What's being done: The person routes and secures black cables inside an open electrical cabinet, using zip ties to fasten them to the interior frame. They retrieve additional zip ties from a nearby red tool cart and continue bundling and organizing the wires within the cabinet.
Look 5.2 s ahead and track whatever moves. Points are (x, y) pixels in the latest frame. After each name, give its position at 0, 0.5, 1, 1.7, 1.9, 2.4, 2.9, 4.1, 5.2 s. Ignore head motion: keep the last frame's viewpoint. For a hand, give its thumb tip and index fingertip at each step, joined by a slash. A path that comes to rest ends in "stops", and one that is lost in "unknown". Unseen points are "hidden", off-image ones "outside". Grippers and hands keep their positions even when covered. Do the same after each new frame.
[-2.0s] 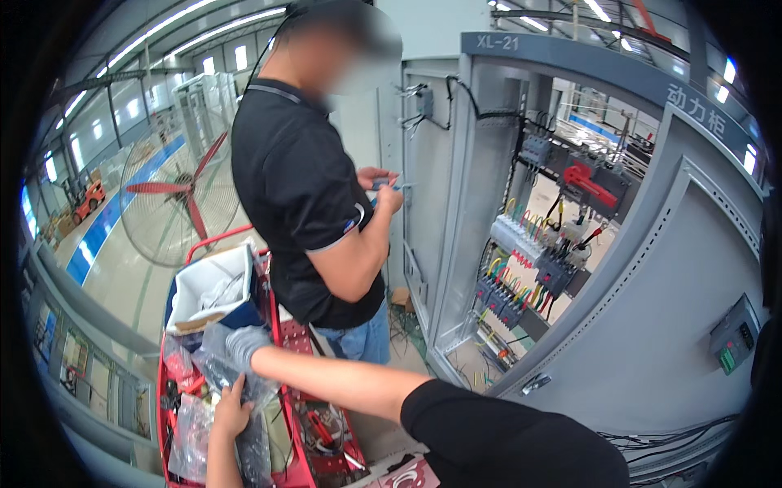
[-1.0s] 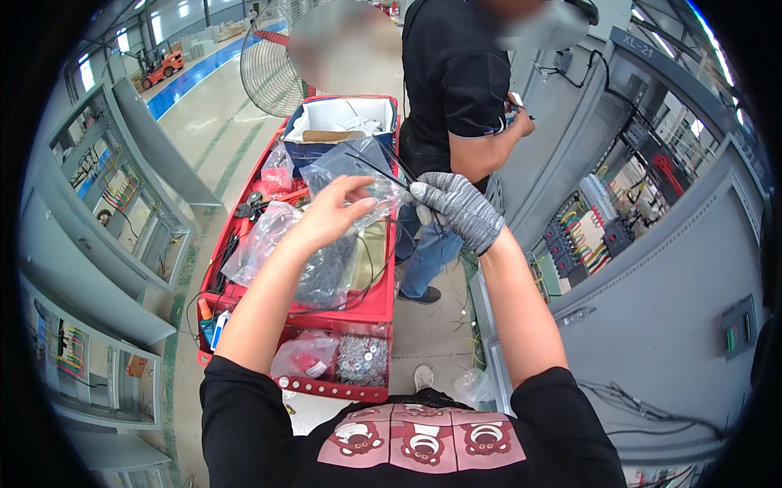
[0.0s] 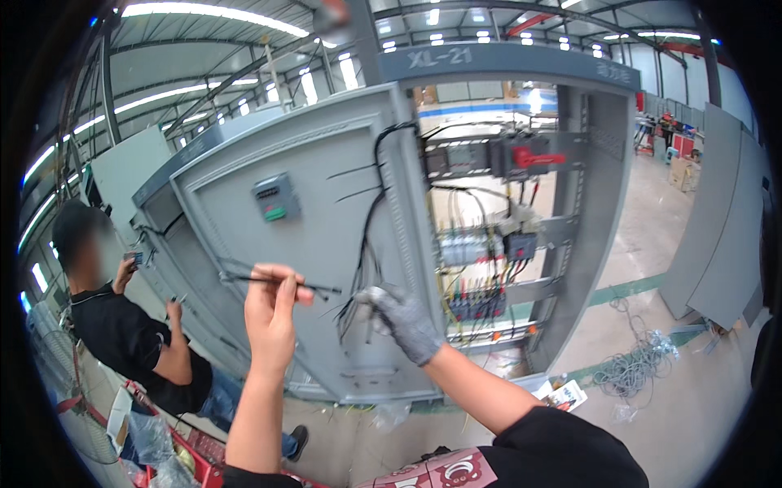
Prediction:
bunch of black zip ties: (287, 284) outside (477, 9) hidden hidden hidden hidden hidden hidden
black zip tie: (370, 320) (511, 341) (508, 308) (531, 282) (533, 246) (508, 203) (487, 192) hidden hidden
left hand: (290, 279)/(291, 278) outside (469, 20)/(471, 17) (446, 12)/(464, 4) (427, 23)/(431, 11) (498, 198)/(495, 198) (471, 200)/(469, 202) (448, 174)/(447, 170) (453, 179)/(450, 177)
right hand: (371, 291)/(358, 301) (511, 335)/(499, 340) (507, 298)/(497, 304) (529, 275)/(520, 271) (535, 240)/(526, 244) (530, 211)/(524, 206) (506, 177)/(501, 177) (447, 148)/(442, 143) (452, 161)/(449, 159)

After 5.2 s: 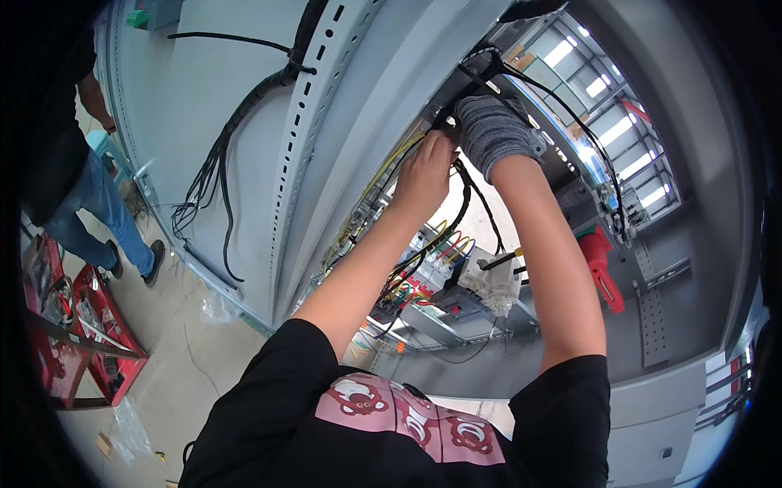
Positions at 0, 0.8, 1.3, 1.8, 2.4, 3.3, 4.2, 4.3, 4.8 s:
black zip tie: hidden (459, 130) (463, 134) (453, 125) (445, 132) (431, 144) (418, 145) (420, 145) (427, 144)
black wrapped cable bundle: (464, 178) (464, 178) (464, 178) (464, 178) (419, 252) (449, 169) stops
left hand: (447, 154)/(446, 149) (454, 142)/(451, 137) (458, 143)/(457, 140) (451, 138)/(452, 131) (439, 160)/(438, 144) (433, 153)/(432, 155) (419, 151)/(417, 150) (422, 153)/(420, 152) (427, 157)/(425, 158)
right hand: (470, 132)/(470, 124) (471, 121)/(475, 113) (477, 122)/(475, 111) (467, 121)/(466, 110) (438, 163)/(440, 155) (456, 169)/(452, 166) stops

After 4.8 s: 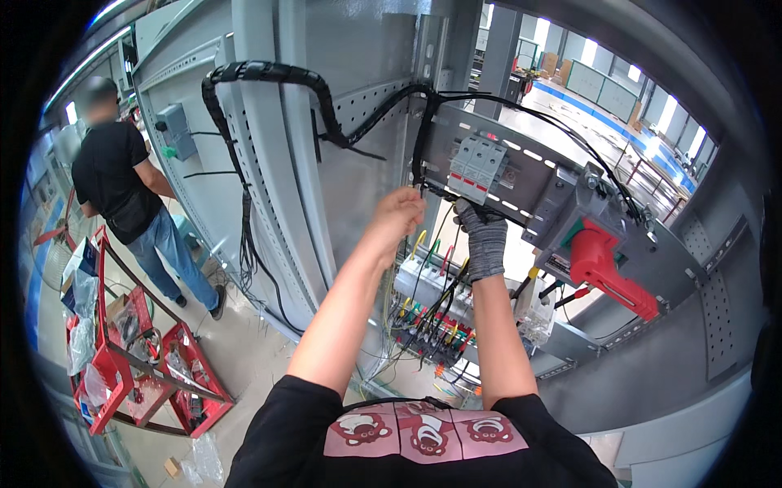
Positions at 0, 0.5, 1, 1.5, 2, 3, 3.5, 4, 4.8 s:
black zip tie: (420, 190) (432, 173) (420, 174) (410, 174) (412, 179) (410, 182) (413, 184) (417, 182) (403, 164)
left hand: (424, 202)/(423, 204) (427, 177)/(431, 174) (414, 183)/(419, 182) (407, 180)/(410, 183) (415, 193)/(409, 190) (417, 189)/(422, 190) (414, 189)/(418, 188) (425, 178)/(430, 188) (415, 163)/(407, 158)
right hand: (458, 202)/(461, 200) (455, 201)/(459, 196) (456, 203)/(462, 197) (455, 201)/(458, 198) (454, 208)/(449, 212) (440, 92)/(439, 79) (444, 91)/(445, 81) (439, 95)/(449, 84) (449, 102)/(434, 87)

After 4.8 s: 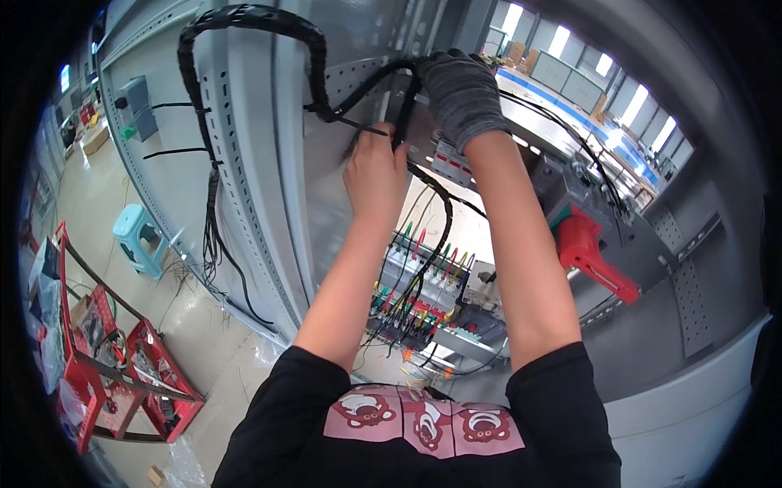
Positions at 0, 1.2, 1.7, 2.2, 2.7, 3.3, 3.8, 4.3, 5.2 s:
black zip tie: (393, 144) (411, 151) (401, 161) (398, 158) (390, 176) stops
black wrapped cable bundle: (442, 194) (437, 190) (411, 175) (427, 183) (434, 199) (449, 207) (478, 221) (477, 211) (479, 222)
left hand: (399, 145)/(390, 138) (393, 149)/(389, 137) (391, 170)/(396, 162) (394, 162)/(387, 156) (424, 183)/(426, 187) (460, 230)/(459, 230) (475, 199)/(476, 197) (471, 199)/(472, 203) (470, 201)/(474, 206)
right hand: (440, 85)/(425, 69) (405, 169)/(399, 160) (410, 192)/(413, 169) (428, 190)/(434, 181) (452, 233)/(461, 214) (489, 209)/(489, 202) (470, 265)/(476, 247) (461, 234)/(468, 219) (486, 248)/(497, 229)

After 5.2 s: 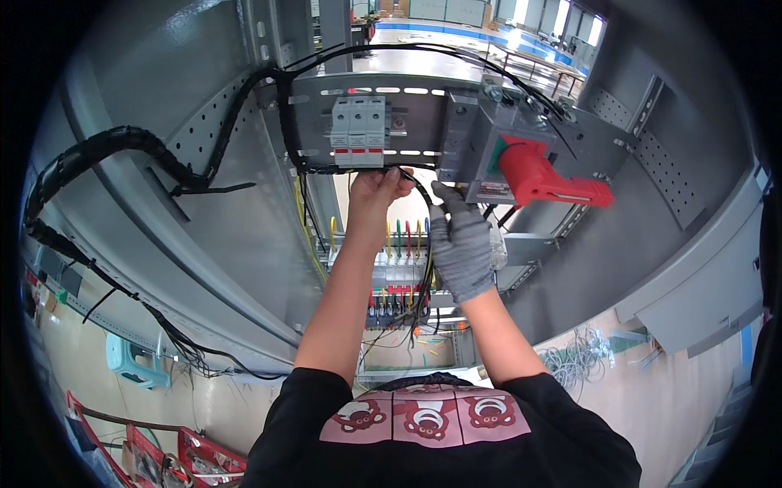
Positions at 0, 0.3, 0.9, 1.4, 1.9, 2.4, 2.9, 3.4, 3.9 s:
black wrapped cable bundle: (417, 184) (410, 194) (424, 207) (422, 183) (419, 183) (428, 175) (435, 179) (435, 173) (431, 173)
left hand: (397, 169)/(403, 173) (397, 186)/(398, 182) (409, 206)/(416, 192) (413, 187)/(413, 178) (393, 171)/(400, 161) (420, 171)/(413, 162) stops
right hand: (435, 210)/(437, 186) (415, 211)/(423, 207) (436, 214)/(428, 236) (416, 200)/(411, 208) (424, 202)/(423, 196) (438, 211)/(441, 187) (465, 255)/(460, 226) unknown

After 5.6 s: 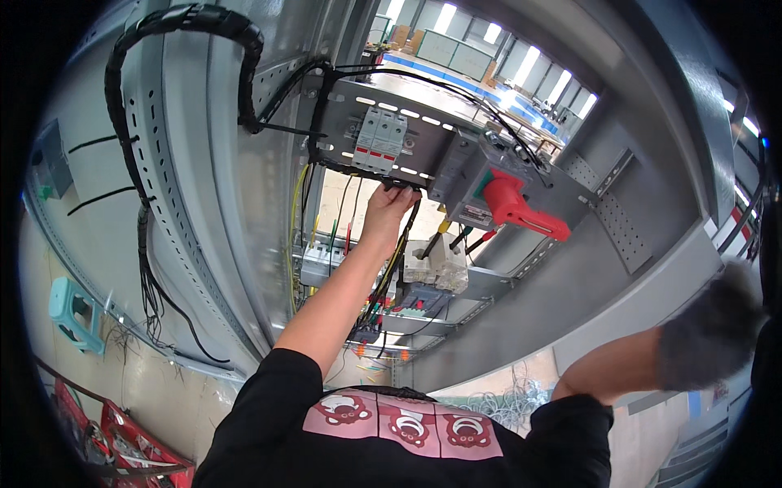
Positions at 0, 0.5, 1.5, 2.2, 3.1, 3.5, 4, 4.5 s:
black wrapped cable bundle: (415, 194) (419, 196) (418, 190) (405, 193) (401, 178) (401, 176) (400, 176) (402, 183)
left hand: (412, 191)/(411, 182) (405, 190)/(406, 182) (411, 186)/(413, 175) (410, 214)/(409, 210) (421, 190)/(420, 188) (423, 188)/(422, 185) (423, 186)/(421, 183) (418, 207)/(414, 197)
right hand: (736, 302)/(745, 268) (451, 187)/(443, 174) (423, 172)/(421, 160) (428, 168)/(425, 161) (430, 170)/(430, 160) (429, 172)/(431, 164) (434, 176)/(430, 167) (434, 202)/(429, 194)

